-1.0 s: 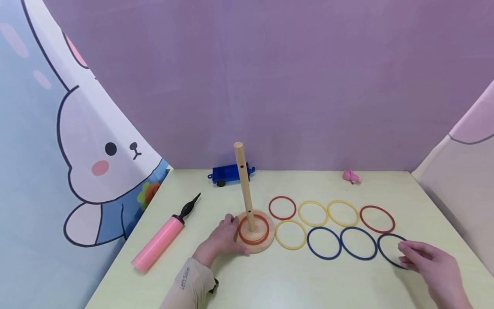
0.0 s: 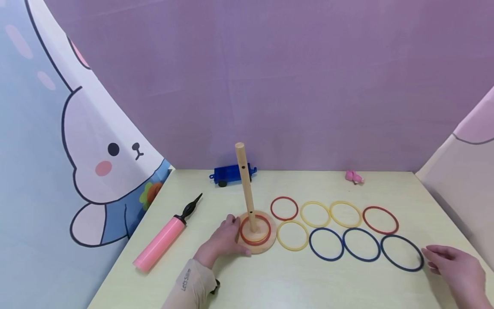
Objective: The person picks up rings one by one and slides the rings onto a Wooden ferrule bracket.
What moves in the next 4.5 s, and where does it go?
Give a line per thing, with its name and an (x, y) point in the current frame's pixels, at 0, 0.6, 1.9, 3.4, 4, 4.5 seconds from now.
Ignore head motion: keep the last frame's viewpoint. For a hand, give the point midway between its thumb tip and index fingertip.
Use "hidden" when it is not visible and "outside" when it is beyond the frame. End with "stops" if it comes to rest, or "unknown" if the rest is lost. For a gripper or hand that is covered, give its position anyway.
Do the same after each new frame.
blue plastic ring: (402, 253) (402, 253) (402, 254) (365, 235) (349, 228) (334, 224)
right hand: (423, 250) (421, 256) (419, 260) (381, 235) (364, 226) (349, 219)

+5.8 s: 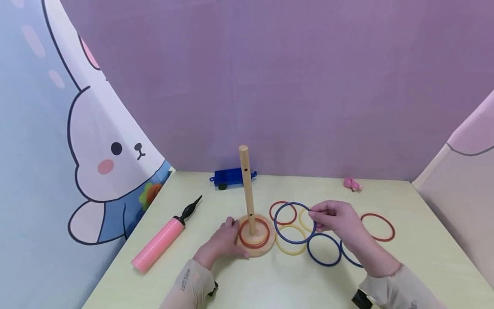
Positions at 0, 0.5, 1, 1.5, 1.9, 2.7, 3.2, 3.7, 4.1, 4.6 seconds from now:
blue plastic ring: (295, 223) (284, 217) (276, 210) (269, 199) (261, 187) (251, 168) (248, 164) (252, 162) (254, 170) (256, 182)
right hand: (310, 214) (298, 208) (291, 201) (285, 190) (279, 180) (270, 161) (268, 156) (269, 155) (270, 163) (272, 175)

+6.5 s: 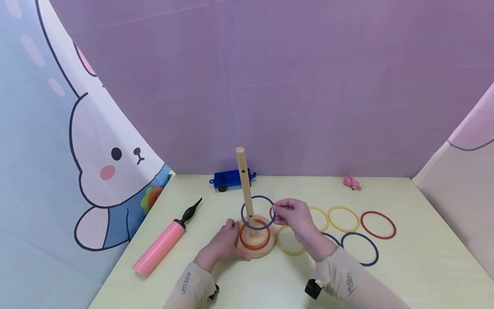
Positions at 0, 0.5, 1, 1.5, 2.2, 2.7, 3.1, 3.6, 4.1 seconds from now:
blue plastic ring: (258, 212) (258, 223) (256, 231) (253, 235) stops
right hand: (271, 208) (270, 218) (267, 226) (267, 226) (284, 214) (289, 213) (291, 212) (294, 210) (295, 214)

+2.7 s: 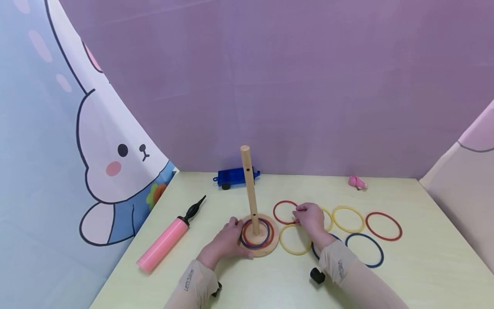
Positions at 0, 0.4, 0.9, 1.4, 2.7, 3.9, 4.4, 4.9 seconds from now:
red plastic ring: (287, 212) (287, 212) (289, 209) (288, 209) (285, 215) (289, 216) (287, 220) (286, 223)

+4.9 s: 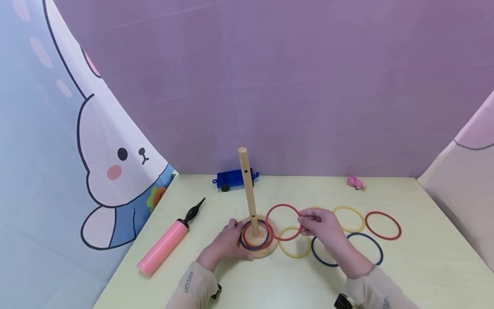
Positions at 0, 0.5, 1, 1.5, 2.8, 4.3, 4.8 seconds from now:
red plastic ring: (284, 222) (278, 221) (272, 213) (267, 202) (251, 163) (258, 187) (259, 198)
right hand: (297, 218) (293, 215) (287, 206) (283, 194) (268, 156) (272, 181) (272, 192)

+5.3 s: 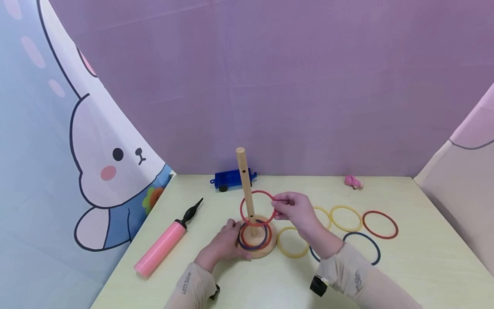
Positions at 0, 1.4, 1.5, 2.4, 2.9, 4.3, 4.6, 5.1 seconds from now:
red plastic ring: (259, 209) (257, 232) stops
blue plastic ring: (361, 249) (361, 249) (361, 249) (361, 249) (361, 249) (361, 249) (346, 244) (320, 234)
right hand: (271, 202) (271, 228) (275, 228) (344, 234) (380, 242) (375, 246) (360, 238) (331, 224)

